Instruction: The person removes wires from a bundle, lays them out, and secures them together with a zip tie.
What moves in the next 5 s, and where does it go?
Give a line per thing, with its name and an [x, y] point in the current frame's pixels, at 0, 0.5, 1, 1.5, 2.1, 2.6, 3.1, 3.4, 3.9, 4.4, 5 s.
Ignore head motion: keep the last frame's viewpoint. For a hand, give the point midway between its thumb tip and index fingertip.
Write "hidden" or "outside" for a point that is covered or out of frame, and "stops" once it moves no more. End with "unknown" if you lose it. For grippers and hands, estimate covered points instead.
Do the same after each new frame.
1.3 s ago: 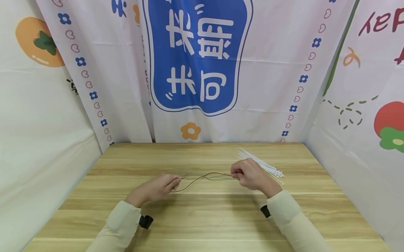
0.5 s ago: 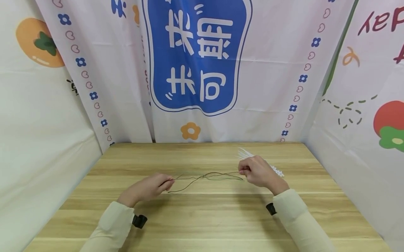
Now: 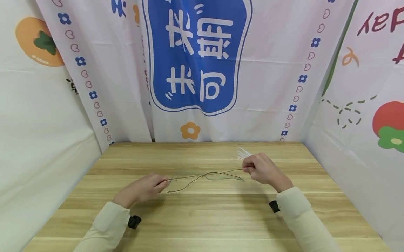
thin brown wire: [206, 175] [205, 175] [205, 176] [204, 176] [205, 177] [205, 176] [205, 177] [206, 177] [206, 179] [206, 181] [206, 183]
left hand: [160, 186] [156, 188] [152, 191] [150, 192] [148, 192] [150, 189] [151, 187] [150, 187] [150, 187] [151, 187] [150, 191]

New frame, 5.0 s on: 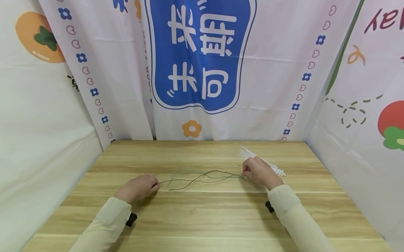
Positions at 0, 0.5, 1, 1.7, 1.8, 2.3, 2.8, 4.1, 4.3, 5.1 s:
thin brown wire: [208, 182] [206, 173] stops
left hand: [151, 189] [148, 190] [154, 189] [170, 187] [172, 187] [180, 186] [190, 185] [201, 184] [198, 185] [194, 184]
right hand: [238, 175] [237, 176] [235, 174] [228, 173] [227, 174] [220, 176] [211, 179] [204, 182] [207, 183] [209, 183]

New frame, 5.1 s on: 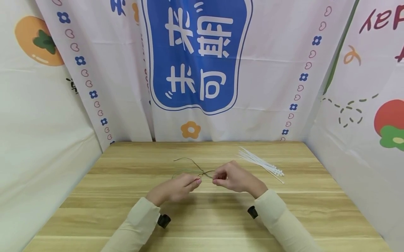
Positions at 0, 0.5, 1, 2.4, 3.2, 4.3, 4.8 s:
left hand: [193, 185] [182, 186] [177, 187] [175, 184] [172, 184] [176, 182] [173, 182]
right hand: [208, 183] [217, 180] [217, 178] [218, 176] [216, 173] [219, 177] [218, 176]

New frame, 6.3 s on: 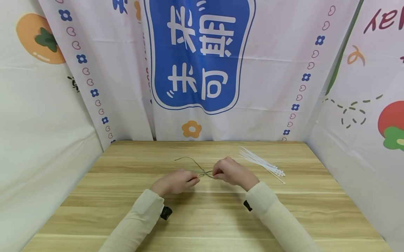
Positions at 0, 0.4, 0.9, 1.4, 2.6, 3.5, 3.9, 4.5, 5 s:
left hand: [190, 183] [194, 183] [198, 182] [195, 181] [200, 182] [198, 183] [193, 184] [177, 182] [170, 183]
right hand: [208, 178] [204, 177] [199, 177] [206, 174] [203, 180] [202, 181] [207, 181] [218, 174] [223, 171]

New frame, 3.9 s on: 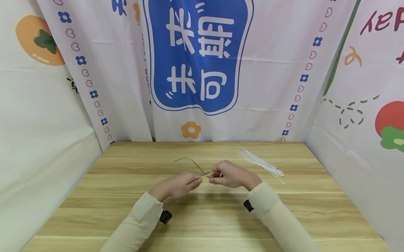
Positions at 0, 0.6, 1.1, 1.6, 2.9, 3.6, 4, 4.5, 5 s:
thin yellow wire: [206, 176] [205, 173] [205, 173] [205, 173] [208, 171] [212, 185] [213, 188] stops
left hand: [193, 184] [177, 183] [170, 184] [167, 186] [165, 184] [168, 187] [170, 187] [176, 189] [180, 189]
right hand: [206, 182] [218, 175] [222, 172] [226, 172] [228, 172] [226, 174] [227, 175] [221, 176] [215, 179]

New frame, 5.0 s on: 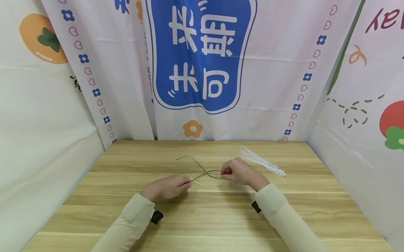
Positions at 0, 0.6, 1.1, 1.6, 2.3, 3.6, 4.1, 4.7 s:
left hand: [182, 187] [192, 188] [202, 186] [203, 189] [205, 185] [187, 188] [180, 188] [176, 192]
right hand: [216, 177] [207, 181] [202, 183] [208, 183] [205, 184] [216, 185] [224, 179] [229, 176]

